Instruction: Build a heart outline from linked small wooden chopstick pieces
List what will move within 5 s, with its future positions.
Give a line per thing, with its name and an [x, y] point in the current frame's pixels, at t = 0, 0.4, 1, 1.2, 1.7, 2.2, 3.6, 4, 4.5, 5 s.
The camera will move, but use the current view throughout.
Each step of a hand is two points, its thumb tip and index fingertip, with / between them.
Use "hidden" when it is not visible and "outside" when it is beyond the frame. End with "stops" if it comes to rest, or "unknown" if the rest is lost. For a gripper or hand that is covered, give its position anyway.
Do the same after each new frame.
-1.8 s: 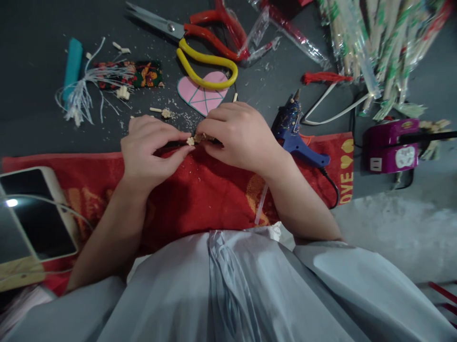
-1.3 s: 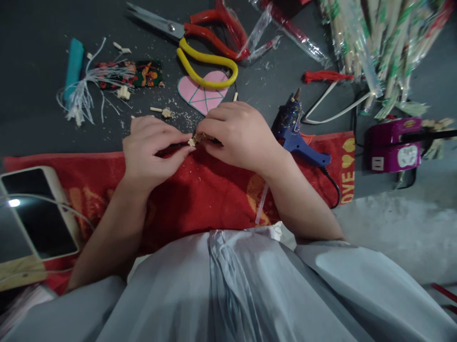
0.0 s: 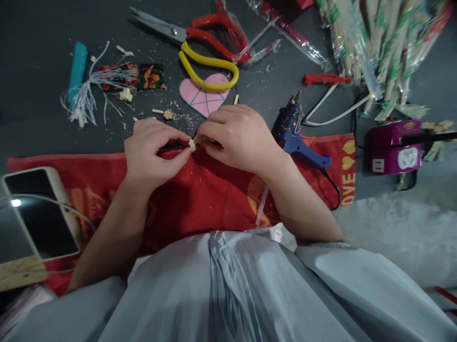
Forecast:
curved chain of small wooden chopstick pieces: [201, 140] [200, 140] [200, 142] [200, 142] [199, 141] [197, 143] [221, 133] [221, 134] [221, 134] [217, 136]
right hand: [206, 140]/[201, 143] [207, 139]/[202, 142] [205, 138]/[202, 142] [205, 138]/[202, 141] [204, 137]/[201, 143] [203, 137]/[201, 144] [272, 124]/[266, 130] [270, 127]/[262, 136] [268, 129]/[262, 136] [224, 135]/[216, 134]

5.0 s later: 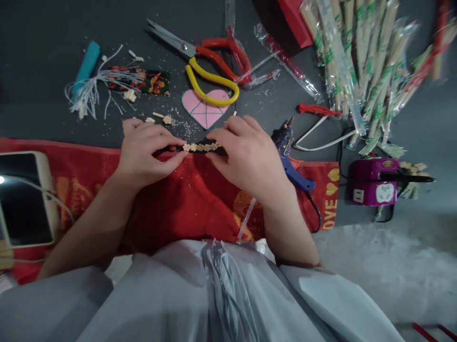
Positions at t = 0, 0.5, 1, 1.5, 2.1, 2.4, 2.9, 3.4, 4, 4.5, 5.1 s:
curved chain of small wooden chopstick pieces: [211, 146] [195, 147] [194, 149] [197, 149] [204, 149] [205, 149] [204, 149] [203, 149] [209, 149] [220, 145] [219, 144]
right hand: [218, 147]/[211, 144] [201, 145]/[198, 149] [200, 144]/[197, 150] [197, 145]/[195, 148] [202, 149]/[201, 147] [205, 145]/[206, 149] [203, 145]/[206, 150] [204, 144]/[205, 150] [206, 150]/[206, 148] [228, 165]/[225, 174] [255, 149]/[244, 151]

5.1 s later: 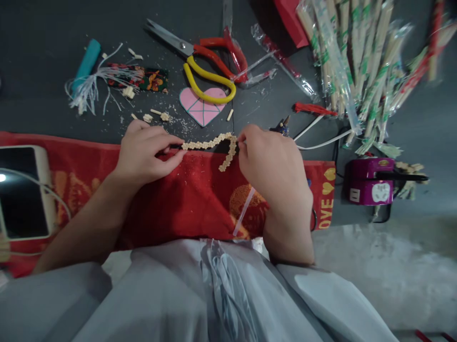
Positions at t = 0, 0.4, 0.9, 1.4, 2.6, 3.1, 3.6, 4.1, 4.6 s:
curved chain of small wooden chopstick pieces: [216, 142] [215, 142] [214, 142] [214, 142] [207, 145] [189, 145] [205, 143] [205, 136] [172, 168]
left hand: [184, 146]/[183, 144] [182, 146]/[183, 143] [180, 149]/[183, 146] [180, 148]/[183, 145] [182, 151]/[184, 145] [171, 152]/[179, 143] [162, 145]/[171, 138] [168, 141]/[177, 134] [154, 125]/[183, 143]
right hand: [250, 146]/[240, 149] [251, 140]/[237, 139] [247, 140]/[235, 142] [247, 140]/[236, 138] [210, 147]/[206, 140] [198, 144]/[195, 144] [204, 146]/[199, 142] [220, 141]/[213, 134] [183, 181]/[183, 166]

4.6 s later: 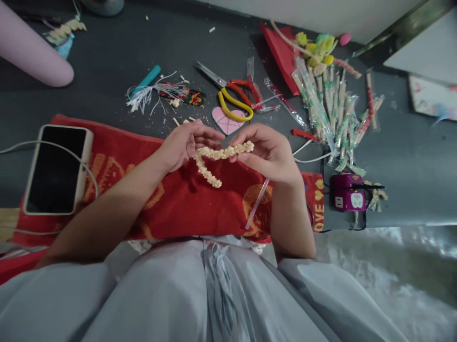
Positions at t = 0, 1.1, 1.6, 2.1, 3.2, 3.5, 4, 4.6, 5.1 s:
curved chain of small wooden chopstick pieces: [216, 154] [218, 147] [215, 156] [212, 158] [213, 162] [215, 163] [214, 163] [206, 143] [207, 140]
left hand: [209, 121]/[218, 141] [226, 154]/[215, 148] [224, 147]/[217, 149] [225, 144]/[217, 146] [230, 145]/[217, 149] [234, 148]/[219, 151] [231, 150]/[220, 150] [201, 117]/[200, 122] [198, 112]/[196, 119]
right hand: [235, 157]/[232, 149] [235, 134]/[230, 123] [227, 140]/[222, 136] [224, 140]/[219, 135] [227, 140]/[226, 142] [231, 141]/[229, 144] [222, 157]/[223, 145] [223, 157]/[224, 153] [227, 146]/[230, 146]

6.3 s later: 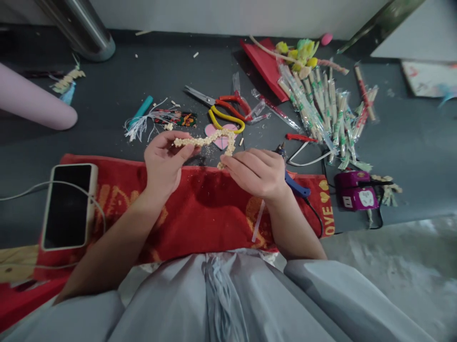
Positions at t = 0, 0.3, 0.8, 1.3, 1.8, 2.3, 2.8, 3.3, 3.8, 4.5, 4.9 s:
curved chain of small wooden chopstick pieces: [211, 139] [204, 134] [217, 147] [223, 146] stops
left hand: [198, 146]/[185, 138] [189, 142]/[176, 136] [200, 152]/[191, 146] [203, 153]/[196, 141] [197, 146]/[196, 136] [196, 146]/[195, 138] [196, 147]/[195, 137] [194, 148]/[195, 137] [194, 147]/[195, 137] [194, 148]/[187, 130] [202, 166]/[214, 157]
right hand: [227, 165]/[216, 164] [236, 156]/[235, 146] [252, 127]/[201, 138] [244, 134]/[216, 134] [244, 138]/[217, 126] [243, 139]/[217, 127] [243, 139]/[217, 128] [243, 140]/[224, 133] [244, 140]/[226, 132] [246, 139]/[224, 126] [247, 139]/[228, 131]

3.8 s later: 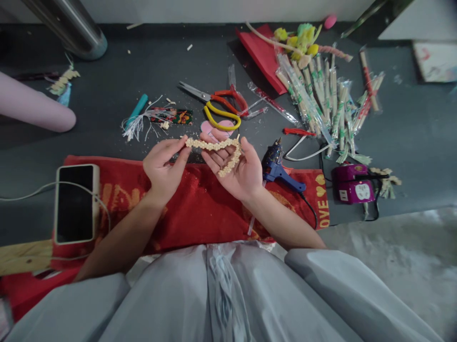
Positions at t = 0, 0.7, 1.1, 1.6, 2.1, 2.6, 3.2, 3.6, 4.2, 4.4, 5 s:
left hand: [189, 146]/[189, 137] [189, 147]/[181, 130] [197, 165]/[210, 156] [200, 166]/[212, 153] [202, 167]/[214, 153] [202, 168]/[214, 152] [195, 164]/[207, 151] [192, 163]/[207, 150] [193, 163]/[204, 150] [192, 162]/[204, 149] [191, 157]/[194, 145]
right hand: [238, 137]/[219, 131] [240, 136]/[218, 124] [242, 137]/[221, 130] [236, 139]/[217, 132] [233, 141]/[215, 133] [232, 142]/[214, 136] [236, 139]/[219, 135] [237, 139]/[226, 138] [238, 139]/[225, 138] [239, 138]/[225, 134] [242, 137]/[221, 125]

